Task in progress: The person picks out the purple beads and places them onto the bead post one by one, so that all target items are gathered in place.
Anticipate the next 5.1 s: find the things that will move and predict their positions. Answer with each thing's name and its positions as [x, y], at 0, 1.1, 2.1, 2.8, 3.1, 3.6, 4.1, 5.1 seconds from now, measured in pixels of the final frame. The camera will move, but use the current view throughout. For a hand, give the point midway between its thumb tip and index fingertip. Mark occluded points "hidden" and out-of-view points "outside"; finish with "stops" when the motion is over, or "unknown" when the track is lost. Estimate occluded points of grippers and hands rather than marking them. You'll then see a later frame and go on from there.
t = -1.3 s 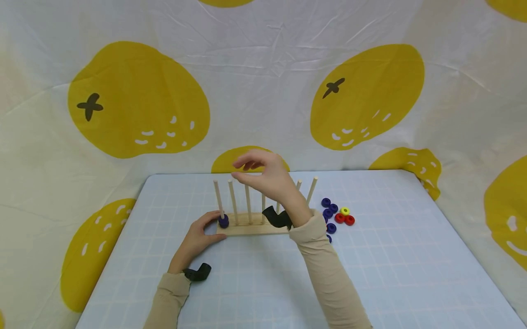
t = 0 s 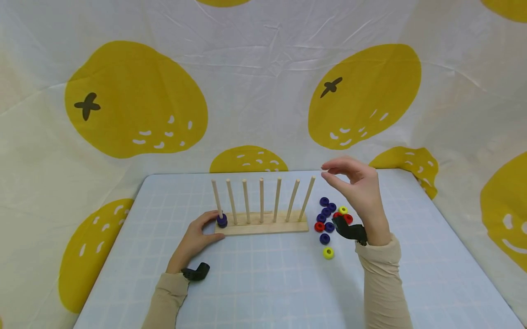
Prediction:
right hand: [325, 171] [335, 210] [331, 227] [330, 229] [330, 229] [330, 229] [331, 229] [336, 222]

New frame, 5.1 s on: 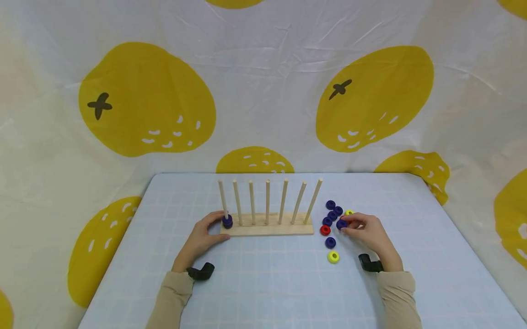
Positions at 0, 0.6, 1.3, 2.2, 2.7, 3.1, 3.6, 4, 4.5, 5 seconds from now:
purple bead: [342, 225] [345, 218] [345, 201] [337, 182] [327, 170] [314, 162] [293, 155] [274, 153] [251, 153] [234, 155]
right hand: [342, 226] [347, 218] [345, 202] [338, 183] [328, 170] [315, 163] [292, 155] [272, 154] [248, 154] [231, 155]

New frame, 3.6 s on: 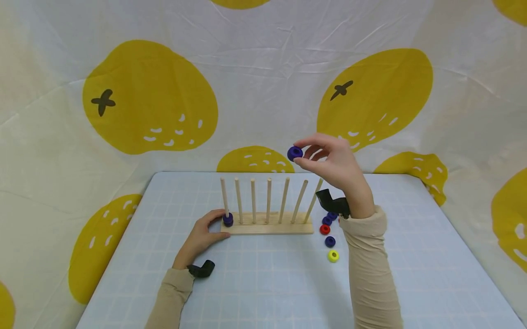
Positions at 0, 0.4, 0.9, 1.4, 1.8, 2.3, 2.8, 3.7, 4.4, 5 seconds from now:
purple bead: [295, 154] [276, 152] [253, 151] [236, 153] [229, 159] [226, 167] [221, 172] [222, 177] [227, 215] [227, 215]
right hand: [294, 154] [275, 152] [251, 152] [234, 153] [227, 157] [224, 165] [218, 172] [218, 178] stops

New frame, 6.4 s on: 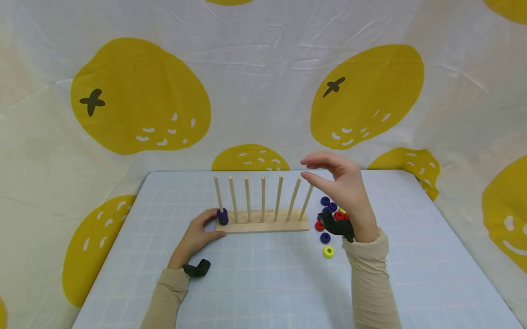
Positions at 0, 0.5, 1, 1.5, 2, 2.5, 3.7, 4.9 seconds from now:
right hand: [304, 170] [344, 172] [348, 190] [334, 208] [329, 223] [329, 231] [326, 240] [326, 238]

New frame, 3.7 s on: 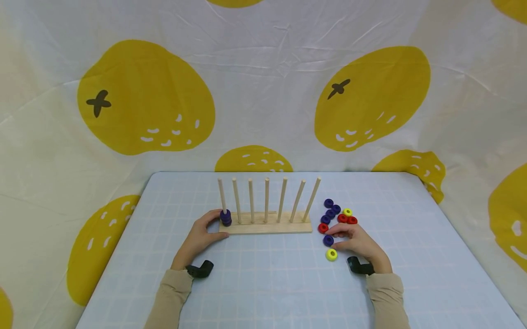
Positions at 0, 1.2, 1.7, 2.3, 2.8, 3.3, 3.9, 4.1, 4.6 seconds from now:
purple bead: [329, 240] [329, 237] [331, 231] [334, 221] [335, 211] [334, 198] [328, 186] [324, 181] [316, 172]
right hand: [330, 243] [330, 240] [331, 233] [335, 223] [337, 213] [335, 199] [330, 188] [325, 183] [316, 174]

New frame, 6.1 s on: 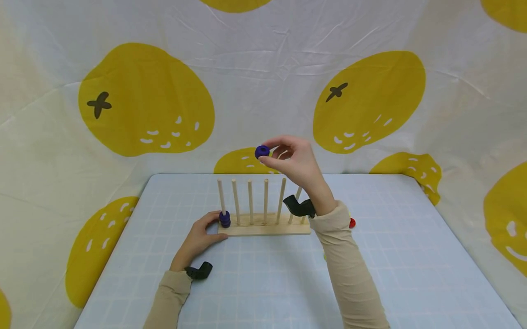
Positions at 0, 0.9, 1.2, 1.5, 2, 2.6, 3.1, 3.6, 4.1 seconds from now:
purple bead: [262, 153] [229, 157] [221, 163] [217, 170] [219, 175] [219, 179] [220, 181] [223, 206] [223, 206]
right hand: [261, 154] [226, 159] [218, 165] [214, 172] [216, 176] [215, 181] stops

